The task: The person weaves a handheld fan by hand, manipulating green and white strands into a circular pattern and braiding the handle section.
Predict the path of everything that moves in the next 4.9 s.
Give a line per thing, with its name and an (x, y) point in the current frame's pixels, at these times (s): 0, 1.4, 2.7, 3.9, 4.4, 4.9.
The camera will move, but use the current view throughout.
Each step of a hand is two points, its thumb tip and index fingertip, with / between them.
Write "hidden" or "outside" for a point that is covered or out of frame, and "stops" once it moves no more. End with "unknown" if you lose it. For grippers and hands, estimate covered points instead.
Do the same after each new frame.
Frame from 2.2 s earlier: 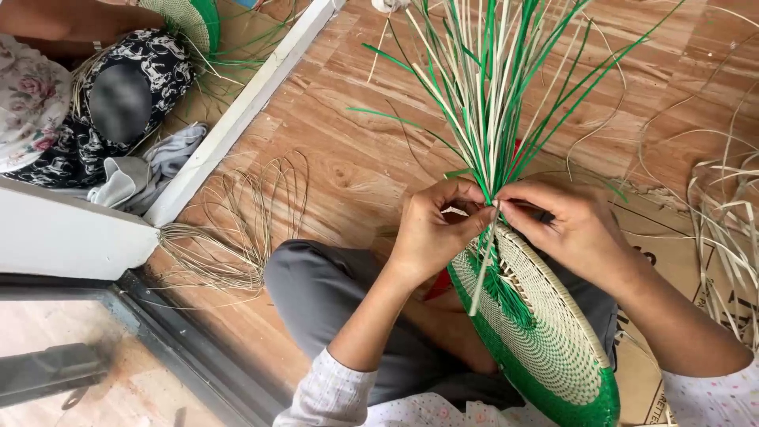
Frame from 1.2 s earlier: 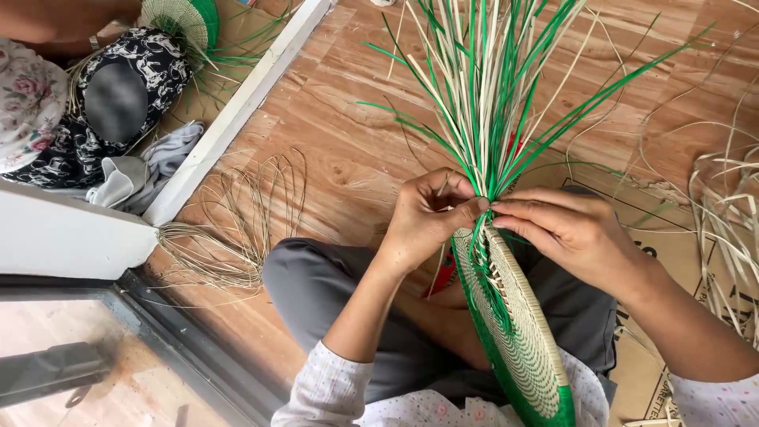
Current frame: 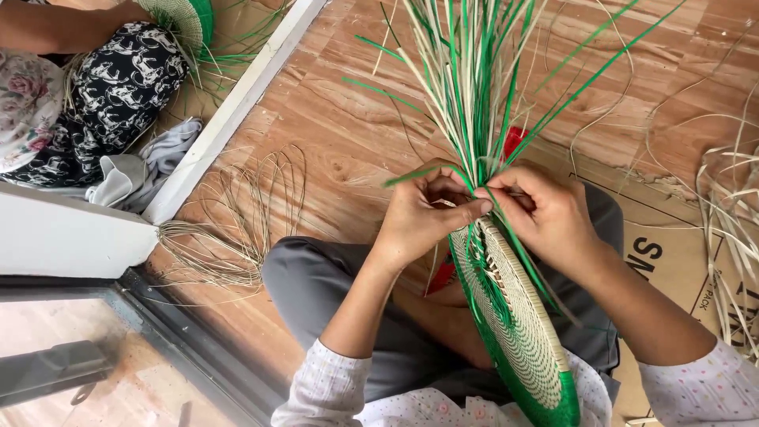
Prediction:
green and white woven fan: (496, 285) (489, 265) (460, 265) (469, 268) stops
left hand: (493, 206)/(474, 190) (481, 194)/(472, 181) (468, 180)/(469, 166) (481, 177)/(475, 170) (480, 176)/(475, 170) (478, 182)/(475, 178)
right hand: (492, 188)/(491, 187) (489, 187)/(494, 188) (473, 203)/(471, 190) (494, 181)/(484, 183) (490, 184)/(482, 188) (502, 171)/(489, 176)

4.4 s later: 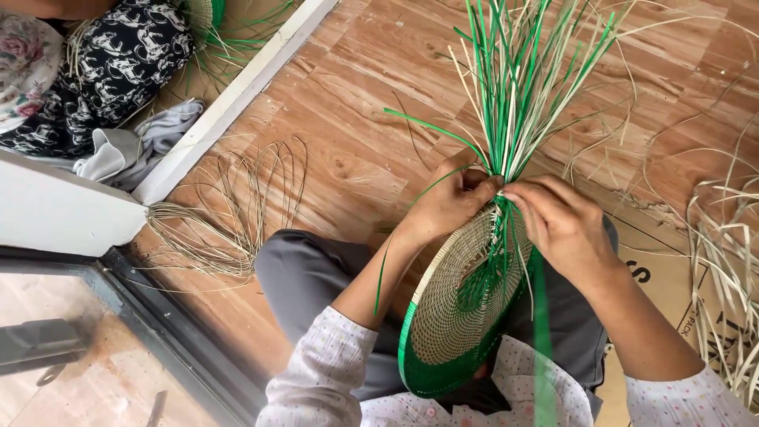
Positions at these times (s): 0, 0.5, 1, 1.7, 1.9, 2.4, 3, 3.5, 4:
green and white woven fan: (480, 273) (484, 274) (482, 277) (490, 286) stops
left hand: (498, 184)/(491, 178) (495, 189)/(492, 186) (498, 191)/(499, 178) (506, 200)/(505, 188) (511, 203)/(505, 191) (492, 187)/(489, 184) (499, 183)/(489, 181) (518, 203)/(504, 187) (505, 206)/(495, 186)
right hand: (514, 193)/(505, 196) (526, 180)/(513, 185) (519, 209)/(511, 199) (533, 184)/(519, 185) (528, 180)/(513, 184) (514, 211)/(507, 195) (517, 190)/(512, 193) (514, 185)/(511, 185) (513, 186)/(509, 180)

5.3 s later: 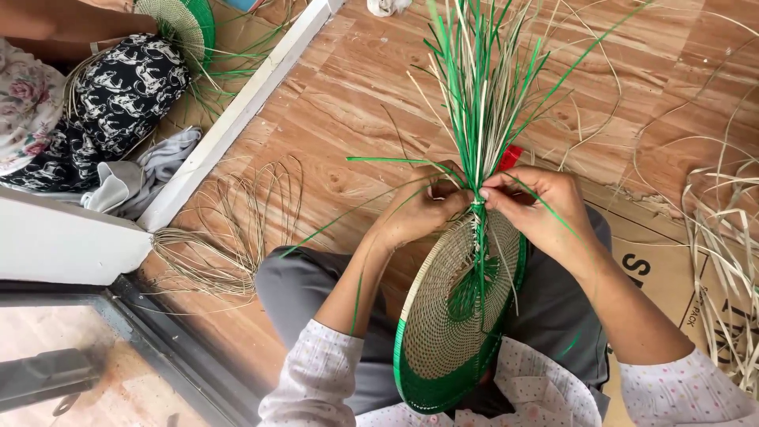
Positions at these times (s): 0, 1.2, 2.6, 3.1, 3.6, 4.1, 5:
left hand: (473, 197)/(469, 191) (468, 193)/(455, 189) (472, 202)/(464, 199) (452, 188)/(440, 197) (449, 190)/(446, 193) (450, 191)/(447, 197) (467, 194)/(464, 208)
right hand: (486, 192)/(486, 185) (474, 215)/(476, 193) (483, 182)/(461, 180) (467, 187)/(477, 164) (545, 365)/(523, 353) outside (487, 186)/(484, 190)

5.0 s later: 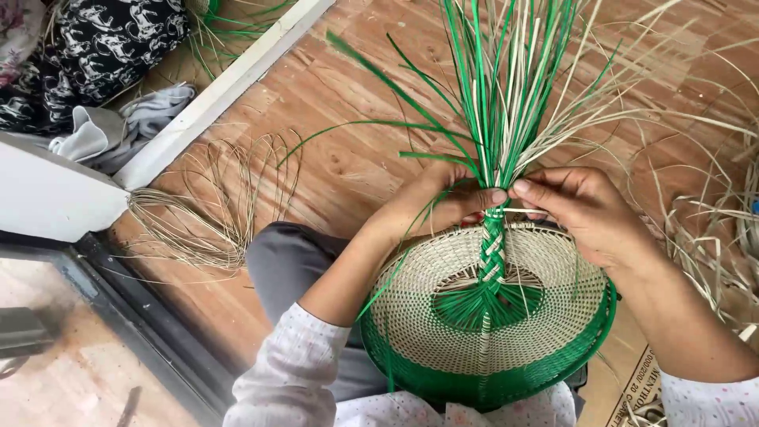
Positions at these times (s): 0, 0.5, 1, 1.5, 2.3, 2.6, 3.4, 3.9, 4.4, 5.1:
green and white woven fan: (490, 288) (507, 295) (505, 295) (499, 293) (477, 294) (477, 297) (477, 288) (480, 289) (473, 290) (473, 294)
left hand: (505, 196)/(497, 209) (518, 207)/(502, 214) (504, 207)/(490, 219) (512, 204)/(488, 213) (478, 111)/(473, 159) (481, 111)/(476, 158) (482, 183)/(454, 210) (443, 192)/(435, 189) (475, 203)/(464, 210) (452, 215)/(457, 198)
right hand: (517, 190)/(512, 193) (516, 174)/(514, 183) (512, 214)/(514, 200) (510, 216)/(516, 193) (478, 225)/(473, 218) (481, 221)/(480, 219) (488, 220)/(483, 215) (490, 221)/(481, 213) (479, 217)/(472, 211) (477, 218)/(464, 215)

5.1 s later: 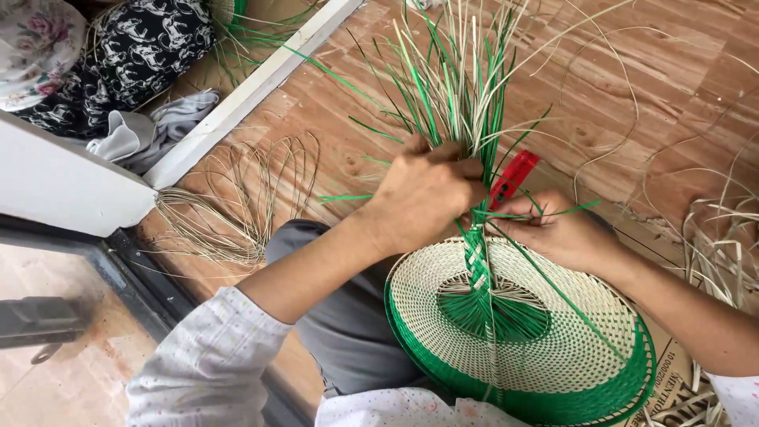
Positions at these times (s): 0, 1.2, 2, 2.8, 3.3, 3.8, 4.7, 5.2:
left hand: (463, 220)/(469, 203) (464, 224)/(461, 226) (483, 216)/(481, 216) (464, 223)/(470, 211) (438, 213)/(443, 191) (381, 237)/(397, 245) (482, 227)/(463, 243) (479, 226)/(461, 234)
right hand: (489, 224)/(476, 221) (476, 229)/(469, 229) (466, 234)/(465, 235) (476, 232)/(468, 233) (481, 230)/(471, 230) (480, 229)/(476, 239) (497, 221)/(489, 223) (504, 226)/(499, 231)

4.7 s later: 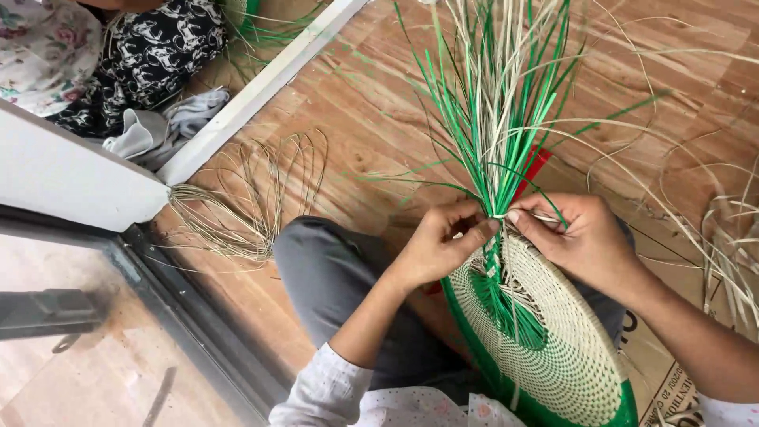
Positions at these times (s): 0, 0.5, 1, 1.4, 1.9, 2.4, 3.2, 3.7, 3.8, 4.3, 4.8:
left hand: (497, 225)/(478, 240) (494, 223)/(476, 231) (503, 222)/(496, 225) (510, 225)/(508, 226) (507, 221)/(497, 223) (510, 222)/(501, 224) (505, 222)/(494, 224) (511, 218)/(496, 225) (510, 218)/(496, 223) (511, 218)/(500, 223) (509, 212)/(499, 221)
right hand: (512, 218)/(505, 221) (520, 224)/(514, 228) (555, 206)/(544, 184) (550, 191)/(549, 175) (556, 213)/(555, 204) (550, 196)/(550, 183) (561, 224)/(555, 211) (530, 265)/(516, 258) (539, 254)/(526, 240) (522, 223)/(523, 215) (524, 221)/(524, 219)

